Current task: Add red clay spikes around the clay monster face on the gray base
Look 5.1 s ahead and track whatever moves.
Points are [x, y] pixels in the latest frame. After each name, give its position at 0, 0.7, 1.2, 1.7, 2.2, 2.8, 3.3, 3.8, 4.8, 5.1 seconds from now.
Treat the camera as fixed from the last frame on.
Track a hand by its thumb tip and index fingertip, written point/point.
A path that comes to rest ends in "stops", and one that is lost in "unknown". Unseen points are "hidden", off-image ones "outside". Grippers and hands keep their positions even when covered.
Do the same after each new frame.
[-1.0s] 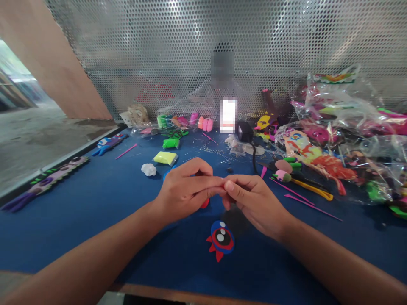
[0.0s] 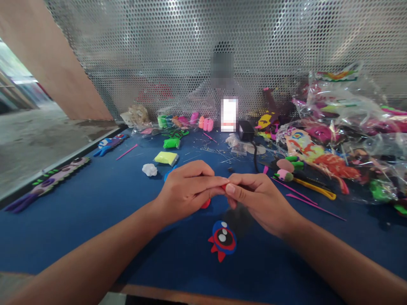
small red clay spike: [225, 186] [224, 186] [223, 187] [222, 188] [222, 195] [224, 190] [224, 187] [224, 188] [225, 188] [226, 193]
left hand: [223, 189]/[230, 183] [223, 190]/[229, 185] [223, 194]/[231, 182] [221, 192]/[227, 184] [221, 195]/[229, 193] [222, 192]/[228, 186] [222, 190]/[226, 186] [219, 188]/[228, 187] [222, 192]/[231, 186] [223, 195]/[234, 193]
right hand: [225, 187]/[227, 200] [226, 186]/[226, 197] [224, 187]/[225, 198] [224, 190]/[227, 201] [222, 198]/[229, 210] [224, 191]/[226, 200] [225, 186]/[229, 202] [223, 190]/[221, 196] [226, 187]/[224, 194] [225, 194]/[226, 197]

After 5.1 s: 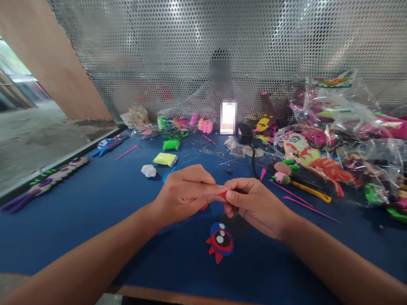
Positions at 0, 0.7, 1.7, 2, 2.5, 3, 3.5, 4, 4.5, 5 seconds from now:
small red clay spike: [223, 195] [223, 190] hidden hidden [222, 190] [208, 197] [208, 233] [207, 232] [212, 234] [212, 234]
left hand: [221, 197]/[232, 194] [221, 194]/[226, 188] [220, 193]/[227, 190] [222, 197]/[227, 188] [221, 195]/[228, 188] [208, 202]/[215, 196] [210, 238]/[213, 234] [208, 235]/[212, 233] [213, 237]/[216, 236] [212, 236]/[216, 234]
right hand: [223, 195]/[224, 199] [226, 183]/[224, 199] [220, 196]/[220, 199] [221, 196]/[221, 199] [222, 196]/[223, 203] [238, 217]/[209, 220] [240, 219]/[216, 229] [236, 222]/[213, 233] stops

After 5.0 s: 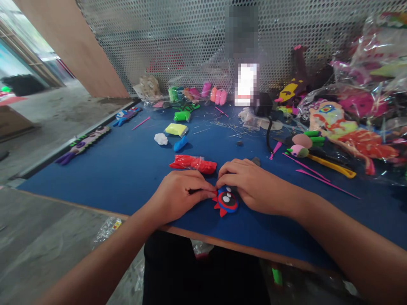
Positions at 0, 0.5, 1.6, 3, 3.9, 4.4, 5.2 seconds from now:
red clay packet in clear wrapper: [194, 164] [194, 164] [194, 164] [194, 164] [194, 164] [215, 151] [228, 140]
left hand: [214, 193]/[218, 193] [218, 186]/[207, 198] [228, 189]/[207, 201] [229, 219]/[233, 197] [193, 174]/[200, 149] [212, 155]/[216, 147] [228, 143]/[232, 139]
right hand: [238, 185]/[219, 191] [238, 184]/[219, 190] [233, 218]/[219, 190] [239, 201]/[226, 189] [253, 149]/[238, 151] [248, 142]/[243, 138] [235, 150]/[237, 130]

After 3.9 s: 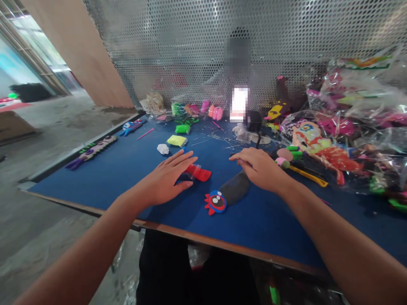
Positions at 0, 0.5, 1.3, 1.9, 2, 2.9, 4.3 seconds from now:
red clay packet in clear wrapper: [197, 173] [210, 161] [220, 151] [216, 150] [216, 149] [209, 157] [203, 158]
left hand: [190, 181]/[197, 159] [207, 164]/[211, 158] [221, 155]/[225, 151] [223, 160]/[221, 160] [224, 160]/[221, 158] [225, 153]/[223, 151] [218, 150]/[223, 142]
right hand: [241, 161]/[230, 162] [237, 155]/[233, 151] [227, 161]/[229, 144] [226, 160]/[222, 153] [228, 158]/[223, 152] [229, 156]/[226, 156] [225, 150]/[220, 147]

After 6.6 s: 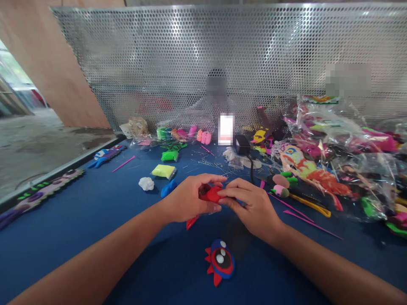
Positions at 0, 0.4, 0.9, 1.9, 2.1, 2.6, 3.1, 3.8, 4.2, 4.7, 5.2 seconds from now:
left hand: [222, 210]/[226, 181] [226, 201]/[228, 186] [217, 201]/[220, 195] [224, 198]/[231, 200] [224, 197]/[228, 196] [226, 201]/[229, 196] [222, 199]/[229, 199] [223, 198]/[229, 195] [222, 199]/[230, 193] [221, 196]/[229, 194] [225, 203]/[235, 202]
right hand: [222, 199]/[217, 200] [230, 192]/[228, 200] [227, 192]/[217, 190] [222, 194]/[228, 192] [223, 191]/[222, 201] [221, 198]/[223, 207] [223, 195]/[221, 204] [226, 196]/[222, 202] [225, 194]/[224, 202] [226, 194]/[224, 203] [226, 199]/[227, 206]

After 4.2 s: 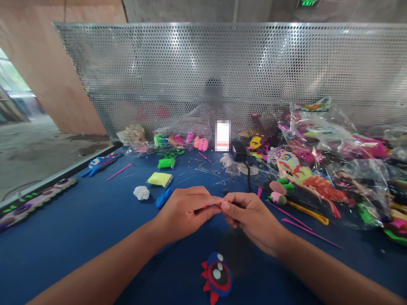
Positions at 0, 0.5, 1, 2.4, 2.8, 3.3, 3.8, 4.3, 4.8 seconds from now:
left hand: [219, 209]/[226, 203] [217, 206]/[225, 203] [221, 213]/[232, 212] [218, 211]/[227, 207] [222, 215]/[231, 211] [223, 212]/[231, 206] [223, 211]/[230, 206] [220, 208]/[226, 203] [221, 208]/[226, 204]
right hand: [221, 204]/[221, 212] [222, 203]/[220, 212] [222, 209]/[224, 216] [223, 203]/[225, 219] [224, 208]/[226, 222] [226, 204]/[222, 219] [224, 204]/[225, 217] [222, 201]/[221, 215] [225, 203]/[223, 212]

